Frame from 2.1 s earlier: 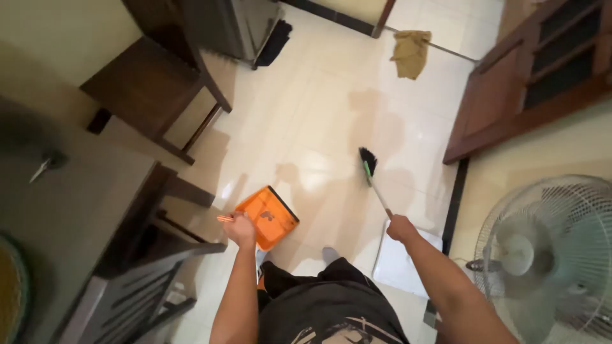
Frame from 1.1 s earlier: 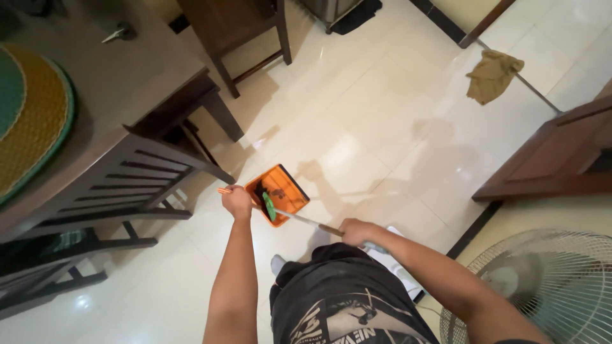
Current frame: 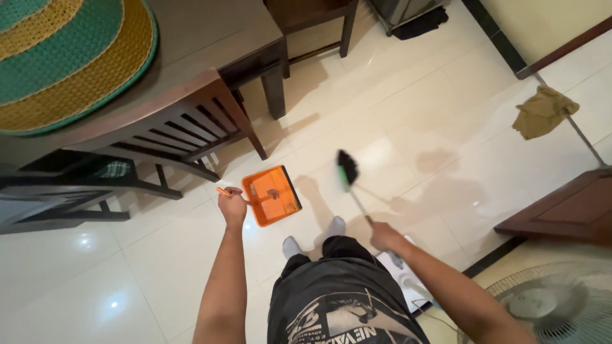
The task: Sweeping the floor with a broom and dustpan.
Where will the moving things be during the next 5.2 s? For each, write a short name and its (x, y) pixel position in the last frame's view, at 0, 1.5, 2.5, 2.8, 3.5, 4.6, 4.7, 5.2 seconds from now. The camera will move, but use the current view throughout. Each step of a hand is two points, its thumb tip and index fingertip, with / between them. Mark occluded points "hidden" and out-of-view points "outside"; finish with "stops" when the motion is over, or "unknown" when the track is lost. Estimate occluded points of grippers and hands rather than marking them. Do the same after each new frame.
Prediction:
orange long-handled dustpan: (271, 196) (237, 242) (219, 275) (212, 273) (210, 275) (226, 288) (226, 293) (226, 312)
broom with green head and black bristles: (361, 207) (368, 263) (327, 247) (321, 232) (263, 296) (304, 312) (289, 314) outside
left hand: (234, 193)/(239, 192) (218, 234)/(221, 237) (190, 276)/(194, 277) (187, 273)/(188, 276) (180, 267)/(182, 266) (201, 281)/(205, 281) (204, 289)/(208, 288) (208, 325)/(212, 322)
right hand: (375, 238)/(376, 233) (371, 301)/(375, 273) (340, 289)/(340, 284) (331, 269)/(333, 263) (300, 333)/(299, 326) outside/(314, 320) outside/(302, 325) outside

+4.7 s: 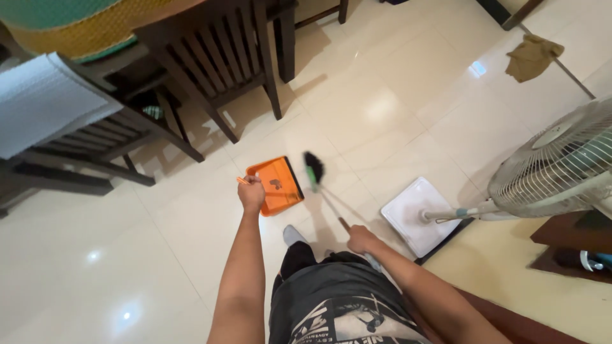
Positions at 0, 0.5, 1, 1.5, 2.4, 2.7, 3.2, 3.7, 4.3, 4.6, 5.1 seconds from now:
orange long-handled dustpan: (275, 185) (278, 201) (281, 221) (257, 254) (224, 277) (223, 279) (221, 285) (228, 288) stops
broom with green head and black bristles: (333, 207) (331, 229) (396, 212) (382, 217) (281, 291) (287, 290) (347, 269) (319, 285) (297, 297) (344, 258) (305, 283)
left hand: (256, 182)/(259, 181) (263, 213)/(266, 211) (253, 226)/(255, 225) (240, 249)/(237, 247) (203, 278)/(209, 268) (196, 277)/(198, 270) (186, 288)/(190, 277) (198, 285)/(202, 277) (192, 291)/(196, 279) (198, 288)/(199, 281) (199, 290)/(201, 283)
right hand: (354, 241)/(346, 218) (365, 260)/(360, 260) (415, 253)/(412, 247) (395, 254)/(398, 247) (320, 321)/(315, 311) (328, 328)/(325, 321) (365, 315)/(364, 307) (344, 327)/(347, 319) outside/(333, 337) (364, 306)/(364, 297) (333, 327)/(337, 321)

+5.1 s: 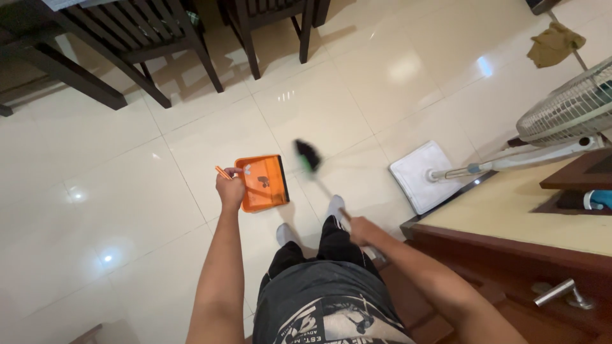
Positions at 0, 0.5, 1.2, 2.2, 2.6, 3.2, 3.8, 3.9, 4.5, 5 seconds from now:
orange long-handled dustpan: (261, 183) (259, 187) (258, 193) (238, 206) (241, 209) (258, 221) (272, 245) (274, 245) (271, 246) (268, 249)
broom with green head and black bristles: (330, 196) (300, 202) (363, 141) (281, 165) (290, 205) (302, 162) (346, 118) (342, 113) (284, 174) (316, 222)
left hand: (237, 178)/(240, 172) (227, 184)/(233, 174) (220, 193)/(220, 187) (214, 219)/(217, 217) (215, 222)/(217, 219) (250, 231)/(254, 227) (251, 268)/(250, 266) (248, 272)/(247, 270) (247, 279)/(246, 277) (233, 288)/(230, 290)
right hand: (353, 235)/(357, 232) (338, 237)/(337, 236) (383, 178)/(381, 181) (326, 164)/(301, 161) (339, 190)/(336, 192) (351, 157)/(349, 158) (378, 125)/(379, 125) (372, 126)/(372, 120) (326, 173)/(323, 171) (360, 195)/(355, 200)

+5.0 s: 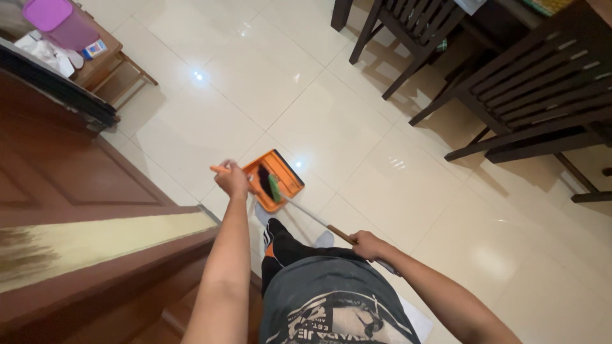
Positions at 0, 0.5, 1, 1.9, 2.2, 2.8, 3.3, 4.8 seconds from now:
orange long-handled dustpan: (274, 181) (275, 187) (271, 189) (278, 191) (281, 192) (280, 180) (270, 163) (339, 156)
broom with green head and black bristles: (313, 217) (307, 185) (270, 173) (386, 184) (368, 186) (421, 210) (351, 213) (430, 239)
left hand: (232, 162)/(229, 161) (238, 166)/(245, 166) (229, 178)/(237, 180) (239, 175)/(244, 173) (241, 178)/(247, 172) (233, 170)/(240, 166) (242, 149)/(247, 150) (311, 137)/(321, 133)
right hand: (356, 248)/(349, 246) (345, 227)/(341, 221) (344, 217)/(333, 202) (398, 242)/(398, 238) (390, 237)/(391, 226) (413, 249)/(415, 248) (364, 249)/(367, 242) (407, 263)/(409, 264)

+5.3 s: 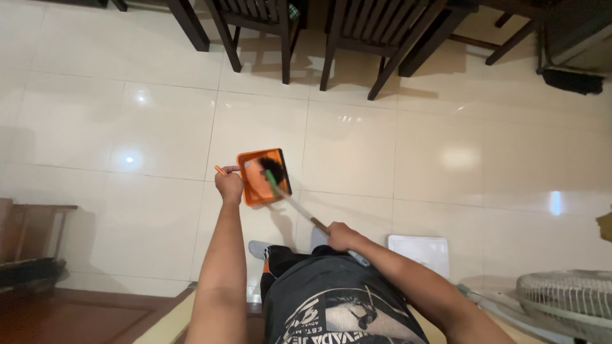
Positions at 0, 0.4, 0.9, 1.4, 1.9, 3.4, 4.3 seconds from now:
orange long-handled dustpan: (263, 177) (270, 177) (275, 175) (269, 182) (263, 184) (291, 196) (345, 174)
broom with green head and black bristles: (302, 210) (326, 201) (410, 214) (337, 229) (295, 226) (318, 246) (397, 249)
left hand: (234, 179)/(239, 169) (241, 177)/(246, 169) (249, 170)/(252, 164) (231, 175)/(240, 167) (229, 170)/(238, 162) (270, 170)/(282, 169) (327, 146)/(335, 149)
right hand: (330, 241)/(328, 234) (355, 236)/(352, 229) (407, 260)/(409, 255) (337, 272)/(342, 267) (312, 275)/(309, 271) (323, 291)/(320, 289) (379, 284)/(392, 263)

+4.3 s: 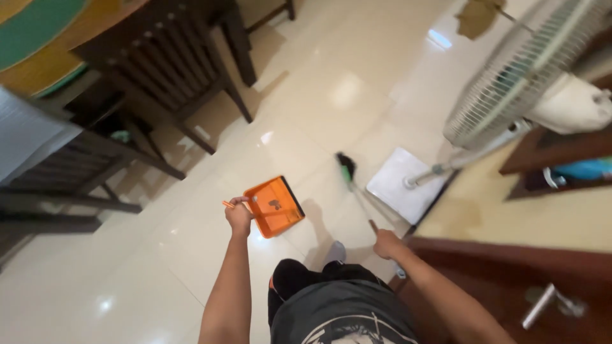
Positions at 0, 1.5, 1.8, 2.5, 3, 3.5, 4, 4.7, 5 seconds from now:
orange long-handled dustpan: (274, 206) (287, 222) (289, 233) (279, 236) (241, 236) (229, 233) (226, 229) stops
broom with green head and black bristles: (364, 208) (360, 311) (360, 314) (283, 300) outside (223, 298) (218, 291) (269, 303) (219, 270)
left hand: (239, 205)/(247, 200) (266, 198)/(276, 199) (265, 220)/(273, 221) (264, 217)/(270, 221) (234, 200)/(245, 200) (231, 194)/(238, 196) (228, 194)/(235, 198) (227, 194)/(232, 200) (231, 198)/(236, 203)
right hand: (380, 244)/(372, 219) (335, 335)/(337, 337) (336, 334)/(335, 335) outside/(274, 339) outside (194, 338)/(218, 316) (197, 338)/(197, 337) (238, 335)/(264, 316) (200, 316)/(208, 311)

